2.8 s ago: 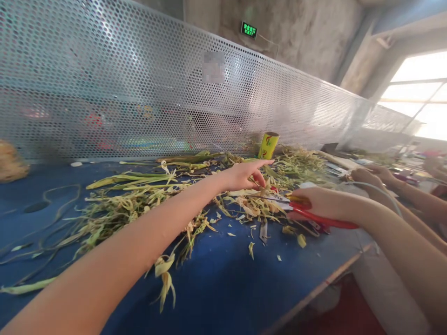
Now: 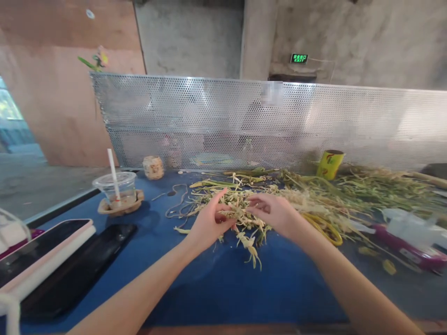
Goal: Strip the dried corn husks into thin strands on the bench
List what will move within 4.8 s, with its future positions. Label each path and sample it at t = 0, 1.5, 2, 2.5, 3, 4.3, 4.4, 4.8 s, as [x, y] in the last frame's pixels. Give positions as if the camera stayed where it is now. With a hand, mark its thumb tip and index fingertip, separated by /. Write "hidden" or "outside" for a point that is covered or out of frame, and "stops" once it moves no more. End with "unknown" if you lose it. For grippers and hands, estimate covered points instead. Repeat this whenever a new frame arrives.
bunch of shredded corn husk strands: [237, 210] [229, 211] [232, 215] [232, 216] [228, 218] [231, 215] stops
left hand: [237, 220]/[227, 189] [227, 216]/[216, 180] [227, 213]/[219, 185] [229, 215]/[214, 187] [228, 217]/[218, 192] [231, 213]/[219, 192] [231, 213]/[218, 190] [232, 220]/[208, 187]
right hand: [251, 208]/[249, 201] [235, 217]/[235, 204] [237, 217]/[233, 208] [238, 214]/[228, 210] [233, 216]/[227, 218] [239, 216]/[229, 201] [237, 216]/[231, 201] [233, 214]/[229, 210]

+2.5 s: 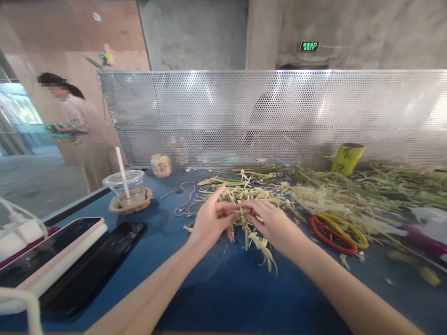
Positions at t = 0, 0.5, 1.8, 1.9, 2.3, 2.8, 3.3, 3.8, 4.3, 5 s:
left hand: [241, 214]/[223, 184] [239, 216]/[228, 189] [243, 212]/[229, 189] [243, 212]/[227, 188] [244, 219]/[217, 184] [246, 217]/[222, 186] [248, 226]/[232, 195] [247, 221]/[228, 188] [248, 218]/[228, 188] [250, 227]/[227, 186]
right hand: [251, 213]/[240, 208] [246, 215]/[238, 217] [252, 215]/[240, 199] [249, 215]/[243, 199] [245, 213]/[240, 208] [245, 213]/[244, 211] [244, 216]/[246, 211] [245, 211]/[246, 211] [247, 208]/[248, 212] [241, 219]/[242, 215]

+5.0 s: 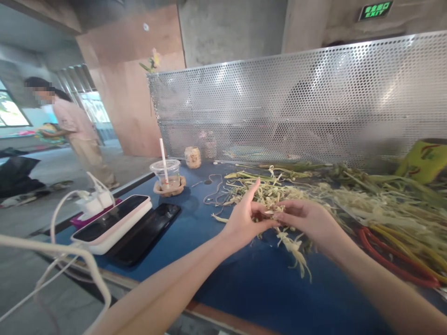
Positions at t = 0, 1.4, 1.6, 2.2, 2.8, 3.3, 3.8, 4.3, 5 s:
thin green husk stalk: hidden hidden hidden [284, 168] [284, 168] [284, 168] [273, 150] [298, 168] [298, 168]
wide pale green corn husk: hidden hidden hidden [249, 176] [249, 176] [249, 176] [249, 176] [247, 175] [255, 150]
left hand: [283, 224]/[258, 179] [281, 224]/[256, 190] [282, 227]/[257, 190] [237, 185]/[233, 172] [234, 202]/[238, 190] [227, 201]/[234, 188] [228, 199]/[234, 188] [229, 200]/[235, 192] [230, 194]/[233, 185]
right hand: [273, 213]/[272, 210] [279, 216]/[280, 207] [281, 217]/[278, 209] [313, 194]/[300, 189] [298, 194]/[288, 193] [250, 174]/[250, 171] [260, 159]/[263, 155] [252, 176]/[253, 174] [256, 156]/[253, 157]

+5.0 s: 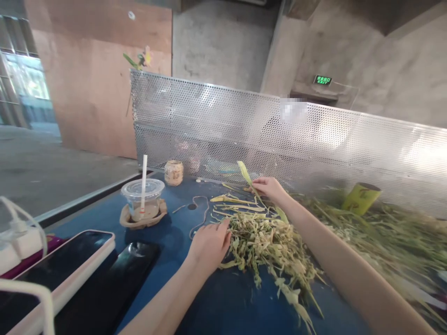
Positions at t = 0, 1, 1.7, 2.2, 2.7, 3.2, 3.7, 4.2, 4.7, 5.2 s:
wide pale green corn husk: [249, 180] [266, 291] [281, 306] [280, 309] [281, 312] [278, 298] [267, 283] [272, 279] [314, 223] [320, 219]
narrow green corn husk strip: hidden hidden hidden hidden hidden hidden hidden hidden outside [246, 326]
left hand: [228, 233]/[229, 220] [269, 260]/[260, 235] [272, 269]/[254, 229] [270, 272]/[256, 231] [267, 277]/[259, 230] [277, 276]/[245, 229] [274, 270]/[246, 225] [277, 266]/[247, 220] outside/[352, 320] [287, 297]/[269, 244]
right hand: [252, 187]/[248, 187] [275, 267]/[275, 262] [269, 264]/[280, 275] [269, 271]/[282, 280] [268, 278]/[273, 285] [272, 257]/[274, 263] [274, 268]/[277, 250] [279, 257]/[284, 246] [319, 219]/[324, 220] [326, 216]/[331, 219]

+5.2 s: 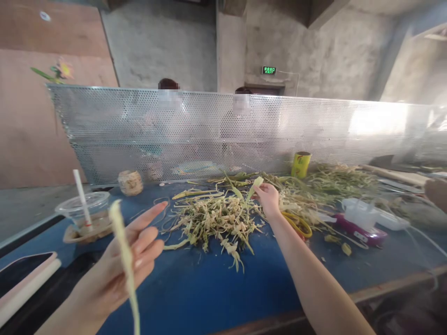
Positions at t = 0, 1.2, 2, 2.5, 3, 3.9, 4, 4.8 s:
wide pale green corn husk: [254, 188] [221, 258] [214, 254] [250, 228] [229, 242] [200, 263] stops
narrow green corn husk strip: [126, 261] [189, 270] [190, 265] [191, 258] [187, 265] [193, 265] stops
slender pale corn husk: hidden hidden hidden [204, 197] [204, 197] [204, 197] [201, 196] [206, 171]
left hand: [157, 235]/[165, 210] [210, 229]/[200, 200] [205, 226]/[192, 201] [185, 209]/[176, 194] [187, 217]/[185, 202] [198, 230]/[202, 223] [197, 230]/[201, 222] [192, 218]/[195, 211]
right hand: [254, 185]/[260, 186] [213, 228]/[220, 232] [213, 222]/[218, 230] [246, 206]/[249, 215] unknown

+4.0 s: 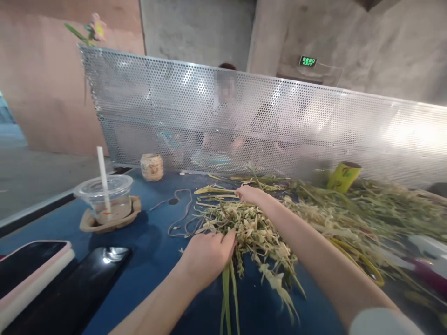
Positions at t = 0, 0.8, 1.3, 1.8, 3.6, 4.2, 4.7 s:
wide pale green corn husk: [234, 288] [234, 288] [236, 305] [238, 308] [235, 289] [235, 289] [236, 295]
narrow green corn husk strip: [226, 290] [226, 290] [225, 306] [227, 309] [223, 293] [224, 296] [224, 300]
slender pale corn husk: [227, 195] [245, 170] [284, 308] [254, 294] hidden [239, 258] [253, 287]
left hand: [231, 243]/[234, 232] [231, 230]/[230, 218] [243, 232]/[229, 207] [250, 245]/[235, 210] [233, 225]/[219, 199] [231, 224]/[223, 203] [252, 247]/[236, 214]
right hand: [235, 197]/[234, 194] [242, 174]/[240, 172] [266, 271]/[245, 277] [247, 238]/[250, 246] [361, 250]/[352, 271] [241, 234]/[241, 243] [246, 251]/[239, 246]

